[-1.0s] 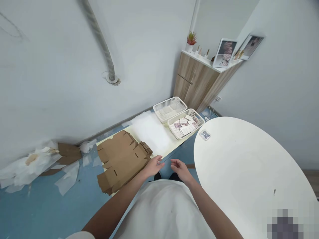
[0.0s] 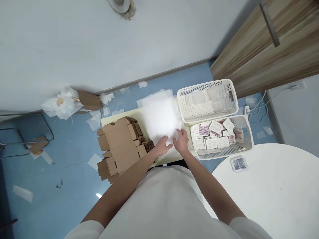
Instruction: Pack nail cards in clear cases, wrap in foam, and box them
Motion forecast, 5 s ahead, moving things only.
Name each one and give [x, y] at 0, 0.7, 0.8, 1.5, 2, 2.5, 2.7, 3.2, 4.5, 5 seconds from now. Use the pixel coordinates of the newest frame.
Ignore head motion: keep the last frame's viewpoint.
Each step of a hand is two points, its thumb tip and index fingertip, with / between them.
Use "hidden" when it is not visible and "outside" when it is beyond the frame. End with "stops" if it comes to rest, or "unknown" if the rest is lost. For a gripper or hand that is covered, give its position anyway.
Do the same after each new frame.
clear case of nails: [239, 163] [239, 163] [239, 163] [239, 163] [239, 163] [239, 163] [239, 163] [239, 163] [239, 163] [239, 185]
white foam sheet: [162, 119] [163, 121] [164, 123] [194, 164] [220, 210] [229, 226] [228, 220] stops
left hand: [173, 144]/[169, 138] [170, 146]/[168, 139] [170, 146]/[168, 139] [176, 164]/[174, 149] [204, 195]/[206, 178] [219, 215]/[227, 209] [218, 212]/[226, 206] [214, 215]/[223, 209] [228, 169]/[231, 154] [229, 186]/[233, 179]
right hand: [175, 138]/[177, 130] [175, 136]/[173, 131] [177, 136]/[174, 131] [207, 201]/[207, 187] outside outside outside/[238, 238] [218, 233]/[226, 227] [233, 179]/[240, 172] [235, 200]/[242, 195]

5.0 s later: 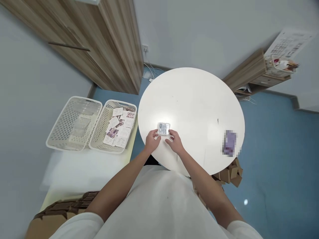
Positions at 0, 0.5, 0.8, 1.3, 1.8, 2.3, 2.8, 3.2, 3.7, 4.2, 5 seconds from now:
clear case of nails: [163, 129] [191, 152] [190, 153] [189, 151] [189, 160] [190, 159] [190, 152] hidden hidden hidden hidden
white foam sheet: [190, 150] [190, 150] [190, 150] [190, 150] [190, 154] [189, 152] [189, 144] [189, 143] [188, 145] [184, 150] [185, 151]
left hand: [160, 137]/[158, 130] [186, 159]/[187, 153] [184, 161]/[185, 153] [181, 164]/[187, 154] [183, 165]/[187, 159] [184, 163]/[188, 160] [186, 152]/[186, 151] [188, 155]/[190, 145] [187, 159]/[191, 147] [183, 166]/[188, 156] [183, 162]/[187, 157]
right hand: [167, 139]/[169, 130] [199, 162]/[196, 153] [196, 165]/[194, 155] [195, 159]/[190, 153] [192, 167]/[189, 160] [197, 166]/[192, 159] [199, 152]/[194, 150] [197, 147]/[193, 146] [199, 151]/[197, 144] [188, 167]/[185, 157] [196, 161]/[195, 161]

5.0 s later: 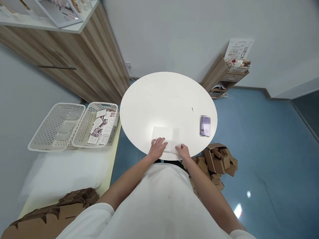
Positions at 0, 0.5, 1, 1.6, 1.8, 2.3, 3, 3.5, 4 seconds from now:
white foam sheet: [166, 140] [169, 135] [168, 130] [170, 125] [170, 125] [169, 127] [170, 134] [170, 137] [168, 133]
left hand: [164, 148]/[168, 144] [167, 143]/[171, 138] [165, 141]/[161, 133] [167, 134]/[165, 136] [171, 135]/[171, 136] [168, 139]/[169, 131] [166, 148]/[171, 138] [167, 145]/[169, 142] [165, 137]/[165, 135]
right hand: [177, 147]/[177, 147] [181, 139]/[181, 141] [175, 139]/[173, 136] [172, 136]/[171, 133] [172, 137]/[170, 134] [172, 137]/[172, 129] [170, 149]/[168, 138] [172, 146]/[169, 142] [173, 134]/[172, 130]

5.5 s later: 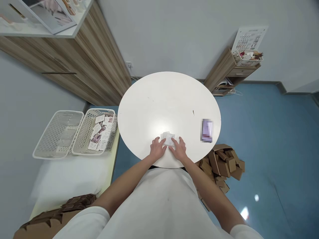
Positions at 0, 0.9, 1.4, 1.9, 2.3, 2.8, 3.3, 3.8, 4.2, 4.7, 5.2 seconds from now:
clear case of nails: [168, 139] [157, 134] [129, 124] [126, 123] stops
white foam sheet: [168, 139] [157, 133] [129, 123] [126, 122] stops
brown cardboard mailer box: [47, 226] [47, 226] [47, 226] [47, 226] [47, 226] [47, 226] [47, 226] [47, 226] [47, 226] outside outside
left hand: [165, 146]/[165, 139] [155, 141]/[152, 136] [128, 131]/[126, 126] [126, 132]/[123, 125] [122, 137]/[121, 132] [119, 169]/[120, 162] [96, 213]/[88, 207] outside outside outside outside
right hand: [170, 147]/[172, 139] [161, 140]/[162, 135] [130, 128]/[133, 123] [128, 128]/[132, 123] [134, 132]/[136, 128] [128, 147]/[128, 146] [97, 202]/[98, 200] [90, 234]/[83, 227] [82, 224]/[76, 219] [81, 216]/[72, 222] outside/[70, 235]

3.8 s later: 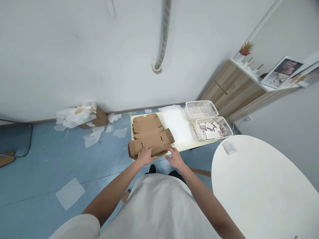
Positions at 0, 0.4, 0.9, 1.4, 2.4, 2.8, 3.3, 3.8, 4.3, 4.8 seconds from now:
brown cardboard mailer box: [150, 136] [150, 136] [150, 138] [152, 135] [185, 146] [228, 170] [247, 197] [246, 200] stops
left hand: [157, 159]/[154, 152] [155, 154]/[152, 148] [154, 156]/[152, 148] [151, 148]/[151, 151] [166, 146]/[165, 145] [209, 160]/[208, 158] [235, 182]/[232, 180] [225, 196]/[231, 192] [229, 197]/[238, 199] [228, 189]/[231, 191]
right hand: [167, 158]/[167, 151] [168, 149]/[168, 143] [170, 146]/[164, 141] [161, 149]/[161, 144] unknown

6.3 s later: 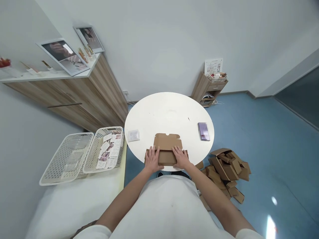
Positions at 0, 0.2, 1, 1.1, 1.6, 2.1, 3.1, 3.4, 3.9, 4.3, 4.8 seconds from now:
brown cardboard mailer box: [167, 150] [166, 151] [164, 147] [165, 146] [165, 146] [165, 150] [165, 139] [166, 134] [168, 135] [168, 145] [169, 146]
left hand: [162, 166]/[157, 148] [148, 166]/[139, 156] [150, 158]/[149, 157] [150, 157]/[149, 157] [158, 156]/[155, 155] [156, 157]/[154, 157] [160, 150]/[154, 142] [163, 150]/[158, 136] [166, 149]/[161, 136] [166, 163]/[162, 146] [166, 164]/[162, 147]
right hand: [174, 168]/[172, 149] [174, 167]/[171, 148] [171, 165]/[169, 143] [171, 165]/[169, 143] [170, 165]/[167, 144] [172, 170]/[168, 147] [173, 156]/[168, 138] [173, 149]/[169, 133] [183, 139]/[185, 137] [178, 153]/[179, 152] [180, 156]/[180, 157]

